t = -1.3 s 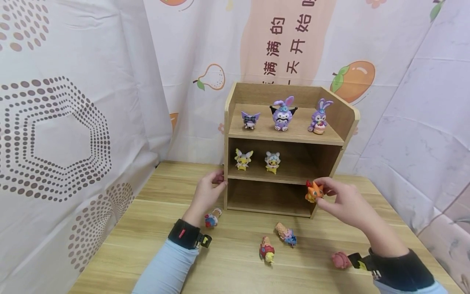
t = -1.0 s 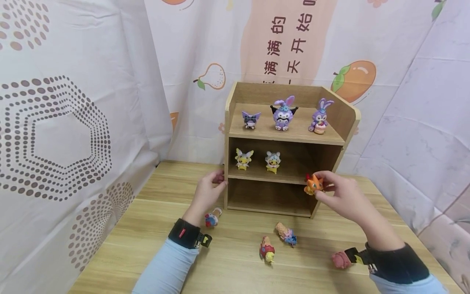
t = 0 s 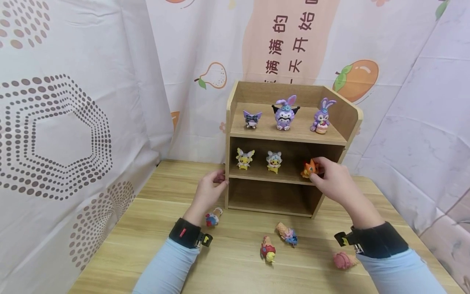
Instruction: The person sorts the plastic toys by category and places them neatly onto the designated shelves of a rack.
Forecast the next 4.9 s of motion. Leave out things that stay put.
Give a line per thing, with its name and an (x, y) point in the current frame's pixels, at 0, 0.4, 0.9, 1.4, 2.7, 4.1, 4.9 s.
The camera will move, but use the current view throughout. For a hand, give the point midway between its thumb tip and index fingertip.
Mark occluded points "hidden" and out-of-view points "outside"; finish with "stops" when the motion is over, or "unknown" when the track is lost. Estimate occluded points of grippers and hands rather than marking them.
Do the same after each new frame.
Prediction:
right hand: (318, 167) (317, 165) (317, 163) (315, 164) (315, 164) (330, 181) (339, 211)

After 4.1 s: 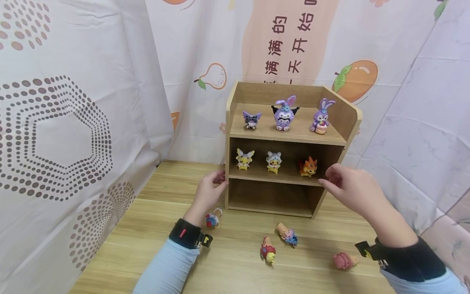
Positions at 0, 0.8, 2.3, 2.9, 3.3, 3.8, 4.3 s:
pink ice cream cone toy: (344, 261) (344, 261) (344, 261) (341, 260) (338, 258) stops
right hand: (330, 181) (338, 211) (350, 259) (346, 264) (343, 260) stops

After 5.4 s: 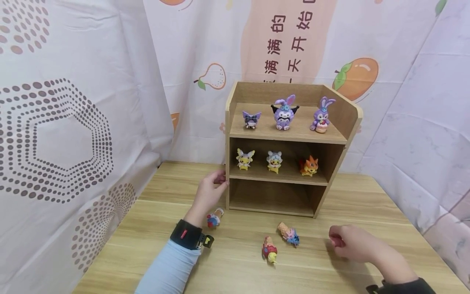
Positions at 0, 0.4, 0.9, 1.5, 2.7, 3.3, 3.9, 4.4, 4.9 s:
pink ice cream cone toy: (336, 243) (335, 238) (332, 232) (322, 219) (288, 204) (274, 202) (261, 199) (254, 196) (247, 193)
right hand: (343, 248) (341, 244) (336, 236) (325, 221) (293, 203) (278, 199) (265, 196) (257, 196) (251, 194)

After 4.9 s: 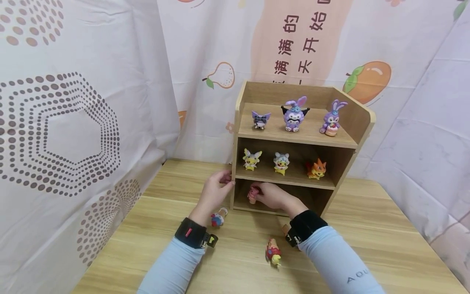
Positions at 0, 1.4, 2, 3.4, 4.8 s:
right hand: (257, 195) (248, 195) (250, 194) (250, 191) (284, 204)

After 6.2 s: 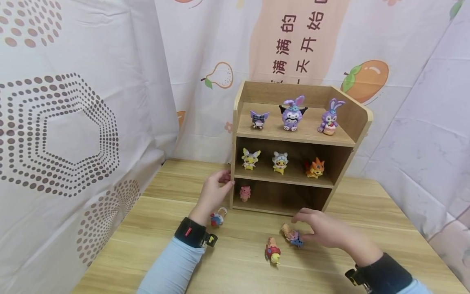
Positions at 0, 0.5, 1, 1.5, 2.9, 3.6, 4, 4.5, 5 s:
blue ice cream cone toy: (292, 236) (292, 236) (291, 234) (289, 233) (288, 233) (290, 229) (290, 226) (291, 216) (289, 206)
right hand: (301, 233) (301, 240) (300, 241) (297, 239) (292, 238) (292, 232) (292, 229) (293, 218) (292, 209)

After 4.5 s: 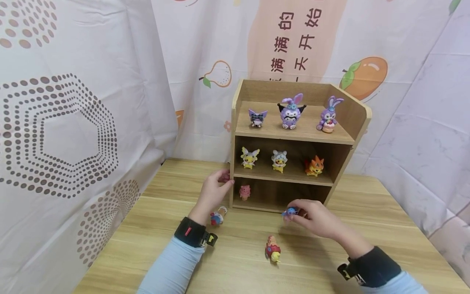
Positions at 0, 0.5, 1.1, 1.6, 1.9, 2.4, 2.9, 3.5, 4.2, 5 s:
blue ice cream cone toy: (290, 215) (288, 205) (282, 202) (276, 201) (272, 200) (267, 196) (264, 193) stops
right hand: (293, 216) (292, 207) (286, 204) (278, 201) (275, 200) (269, 196) (266, 193) stops

